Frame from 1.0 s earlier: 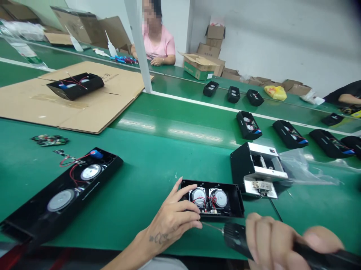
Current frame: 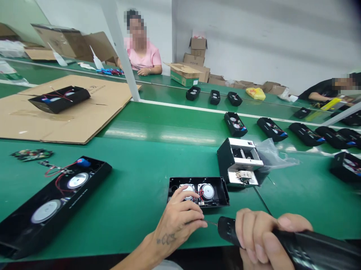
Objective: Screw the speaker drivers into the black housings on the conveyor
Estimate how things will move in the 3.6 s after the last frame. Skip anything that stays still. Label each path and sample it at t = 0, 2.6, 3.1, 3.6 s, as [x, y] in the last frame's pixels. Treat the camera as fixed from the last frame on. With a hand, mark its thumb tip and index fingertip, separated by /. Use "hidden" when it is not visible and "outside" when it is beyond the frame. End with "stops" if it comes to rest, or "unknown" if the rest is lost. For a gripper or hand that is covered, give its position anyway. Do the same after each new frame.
black electric screwdriver: [285, 244] [250, 175] [261, 192] [276, 205]
black speaker housing: [198, 193] [202, 115] [208, 118] [208, 118]
left hand: [210, 225]/[207, 219] [203, 119]/[202, 117] [243, 156]/[248, 159] [244, 143]/[238, 148]

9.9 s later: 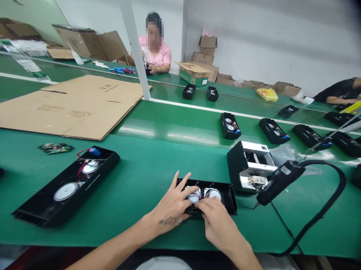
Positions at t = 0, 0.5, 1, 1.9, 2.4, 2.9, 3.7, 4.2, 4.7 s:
black electric screwdriver: [279, 182] [279, 182] [279, 182] [279, 182] [277, 179] [335, 189] [258, 200] [235, 196] [266, 188]
black speaker housing: [205, 199] [206, 190] [208, 190] [208, 188] [205, 197] stops
left hand: [187, 214]/[194, 207] [195, 205]/[188, 200] [195, 205]/[191, 202] [197, 203]/[191, 199] [193, 214]/[191, 207] [197, 212]/[194, 205] [198, 214]/[197, 206] [199, 211]/[200, 205] [197, 210]/[199, 204]
right hand: [209, 215]/[193, 210] [204, 203]/[197, 195] [199, 202]/[196, 196] [198, 201]/[195, 192] [266, 177]/[272, 179] [303, 171]/[312, 177] [224, 192]/[230, 183] [204, 192]/[210, 188] unknown

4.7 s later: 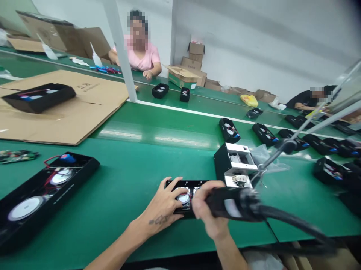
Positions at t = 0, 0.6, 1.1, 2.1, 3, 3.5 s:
black electric screwdriver: [245, 186] [272, 176] [263, 201] [280, 208] [300, 226] [277, 210]
left hand: [185, 214]/[186, 207] [199, 218]/[196, 207] [197, 216]/[195, 208] [201, 202]/[204, 207] [214, 209]/[212, 209] [200, 213]/[203, 204]

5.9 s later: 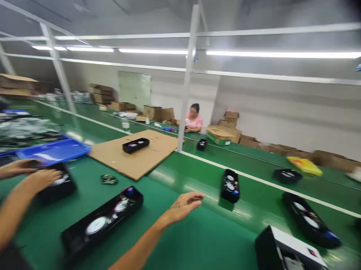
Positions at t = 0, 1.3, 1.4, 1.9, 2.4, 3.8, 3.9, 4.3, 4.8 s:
black speaker housing: [104, 221] outside outside outside outside outside outside outside outside
left hand: [200, 201]/[202, 197] [199, 260]/[204, 257] [201, 263]/outside outside/[198, 255] outside outside outside outside outside

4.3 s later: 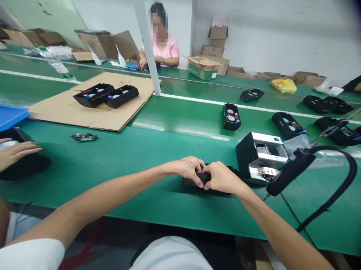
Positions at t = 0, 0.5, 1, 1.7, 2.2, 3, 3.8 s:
black electric screwdriver: [290, 173] [290, 173] [290, 173] [290, 173] [290, 173] [290, 169] [331, 164]
black speaker housing: [210, 178] [215, 181] [216, 180] [217, 180] [212, 176] [211, 187] [212, 180]
left hand: [204, 190]/[195, 182] [202, 192]/[198, 190] [202, 191]/[199, 188] [199, 190]/[199, 186] [201, 186]/[197, 179] [199, 201]/[195, 195] [205, 196]/[200, 190]
right hand: [205, 188]/[200, 180] [205, 190]/[200, 182] [206, 189]/[201, 182] [204, 188]/[201, 182] [203, 184]/[203, 178] [279, 167]/[297, 164] [295, 153]/[306, 156]

